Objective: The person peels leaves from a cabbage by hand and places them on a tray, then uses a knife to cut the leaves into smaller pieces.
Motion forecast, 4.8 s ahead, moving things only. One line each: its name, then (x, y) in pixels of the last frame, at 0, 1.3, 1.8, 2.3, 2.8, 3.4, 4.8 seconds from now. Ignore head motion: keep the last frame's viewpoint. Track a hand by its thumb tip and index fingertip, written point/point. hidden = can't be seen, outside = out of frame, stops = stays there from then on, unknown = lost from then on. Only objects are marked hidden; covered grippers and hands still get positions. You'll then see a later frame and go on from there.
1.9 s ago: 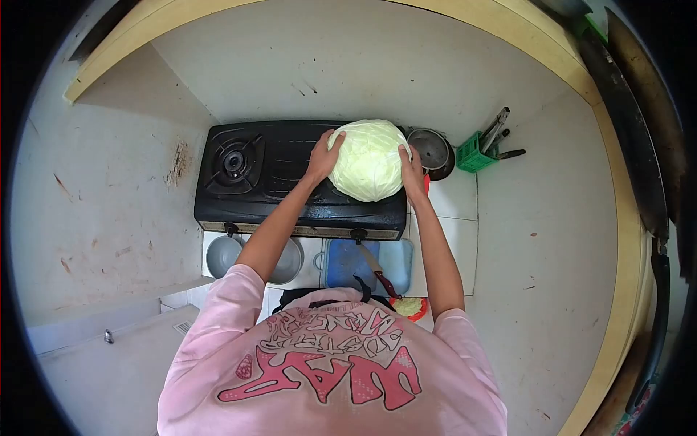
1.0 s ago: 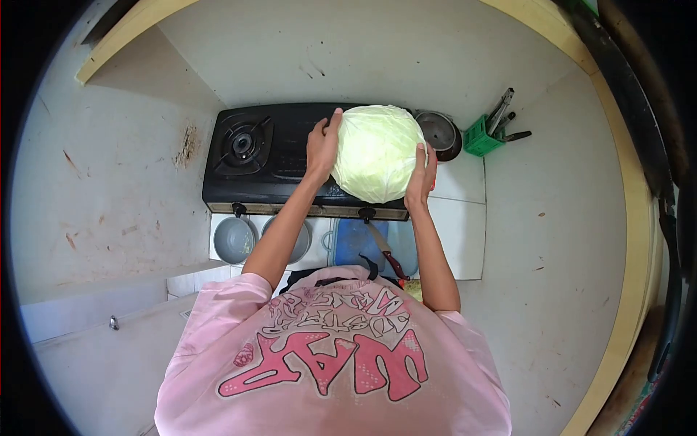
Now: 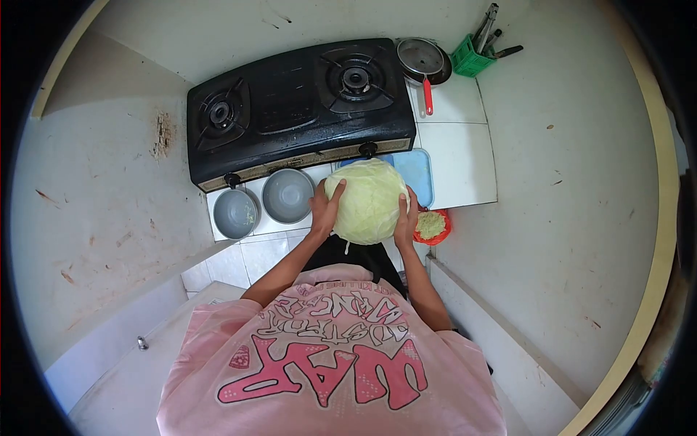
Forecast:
pale green cabbage head: (366, 202) (367, 198) (360, 201) (357, 199) (355, 199) stops
left hand: (343, 181)/(332, 180) (350, 183)/(327, 178) (341, 184)/(318, 180) (332, 180)/(314, 181) stops
right hand: (403, 195)/(404, 187) (428, 180)/(430, 162) (414, 181)/(419, 166) (408, 203)/(408, 192) (414, 204)/(416, 193) (375, 191)/(388, 175) (380, 193)/(387, 182)

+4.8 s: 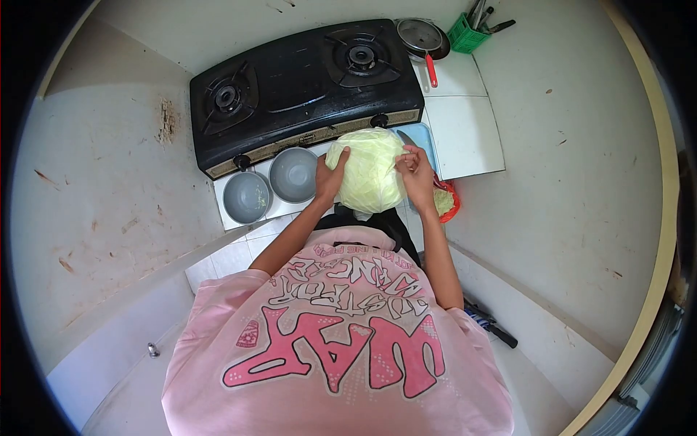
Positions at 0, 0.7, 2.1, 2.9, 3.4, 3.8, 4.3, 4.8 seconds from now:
left hand: (348, 148)/(331, 156) (354, 147)/(334, 155) (372, 202)/(360, 149) unknown
right hand: (397, 159)/(403, 148) (387, 207)/(392, 185) (380, 205)/(379, 190) (387, 207)/(389, 200) (392, 208)/(391, 198) (394, 210)/(392, 201) (398, 217)/(397, 207) (399, 217)/(399, 208)

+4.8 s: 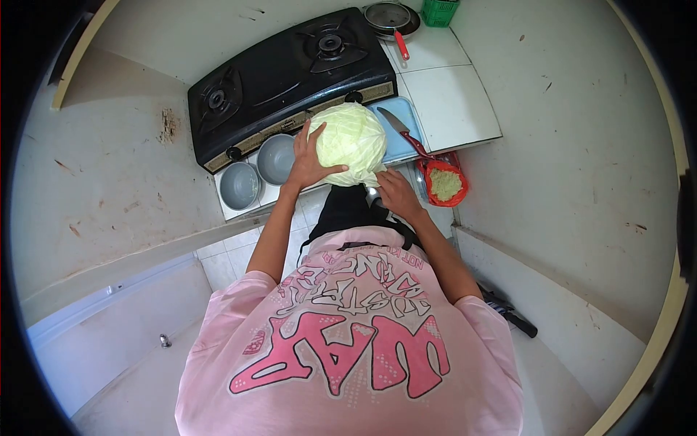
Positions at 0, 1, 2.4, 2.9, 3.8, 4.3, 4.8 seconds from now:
torn cabbage leaf: (372, 177) (376, 182) (378, 183) (379, 182) (406, 141) stops
right hand: (379, 187)/(376, 177) (371, 192)/(375, 182) (374, 185)/(375, 175) (370, 182)/(370, 172) (404, 140)/(406, 126) (407, 152)/(410, 137) (380, 159)/(389, 147)

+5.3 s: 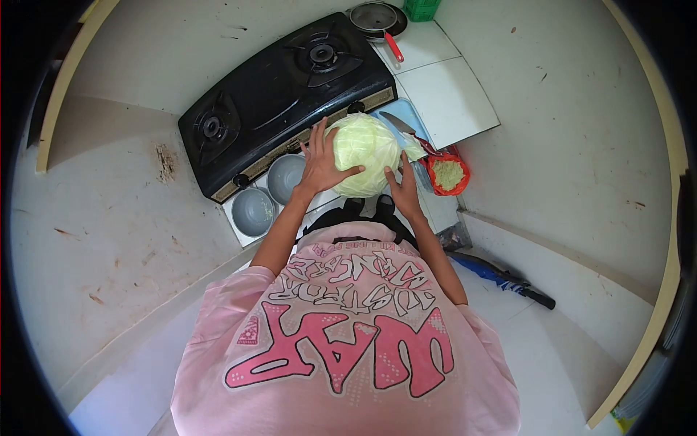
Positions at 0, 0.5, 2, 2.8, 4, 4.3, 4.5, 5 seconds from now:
torn cabbage leaf: hidden hidden (363, 199) (364, 202) (371, 208) (376, 213) (372, 210) (384, 210)
left hand: (362, 169)/(341, 126) (360, 165)/(354, 126) stops
right hand: (384, 169)/(402, 150) (357, 199)/(354, 178) (356, 197)/(366, 206) (365, 198)/(374, 186) (371, 200)/(367, 194) (373, 203)/(368, 202) (379, 193)/(383, 189) (379, 195)/(378, 200)

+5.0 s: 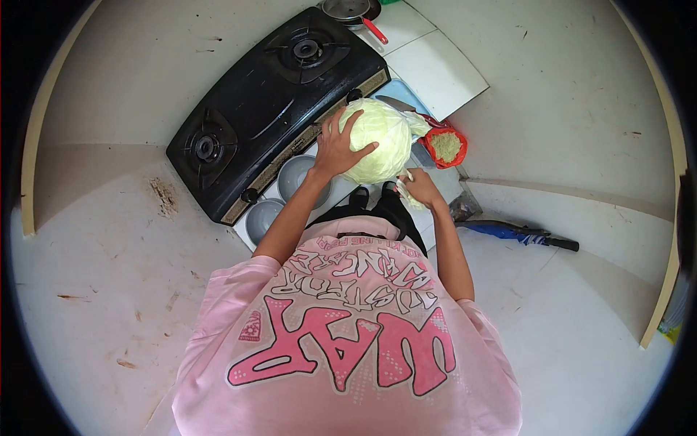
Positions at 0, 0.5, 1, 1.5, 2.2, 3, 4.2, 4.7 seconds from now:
pale green cabbage head: (374, 141) (372, 139) (372, 139) (371, 139) (367, 141) (367, 142) (359, 142) (362, 141)
torn cabbage leaf: (406, 191) (409, 182) (430, 150) (409, 107) hidden hidden (413, 120) (413, 120)
left hand: (375, 148)/(360, 113) (372, 147)/(359, 111) (373, 149)/(360, 111) (374, 151)/(350, 111) (361, 149)/(329, 127) (359, 136)/(339, 114) (354, 126)/(354, 106) (349, 123)/(353, 106)
right hand: (399, 176)/(398, 182) (401, 176)/(398, 181) (423, 145)/(411, 139) (404, 105)/(407, 92) (382, 122)/(381, 108) (381, 113)/(377, 104) (364, 113)/(367, 112) (366, 118)/(371, 104)

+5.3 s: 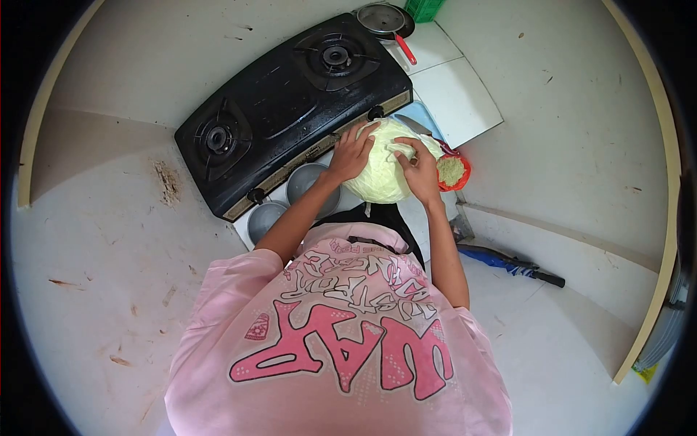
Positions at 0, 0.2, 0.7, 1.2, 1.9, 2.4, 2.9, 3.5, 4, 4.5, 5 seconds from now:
torn cabbage leaf: (400, 149) (404, 156) (409, 176) (397, 184) (435, 122) (430, 143) stops
left hand: (372, 139)/(377, 124) (371, 139)/(376, 124) (369, 139)/(376, 123) (370, 140)/(376, 123) (371, 140)/(377, 123) (374, 139)/(377, 123) (376, 141)/(375, 123) (387, 184)/(392, 172) (387, 181)/(390, 177) (383, 182)/(391, 172) (369, 200)/(381, 188)
right hand: (397, 154)/(397, 140) (399, 159)/(398, 146) (400, 176)/(404, 162) (391, 184)/(396, 171) (454, 123)/(448, 118) (427, 156)/(429, 146) (394, 180)/(397, 161) (413, 164)/(406, 148) stops

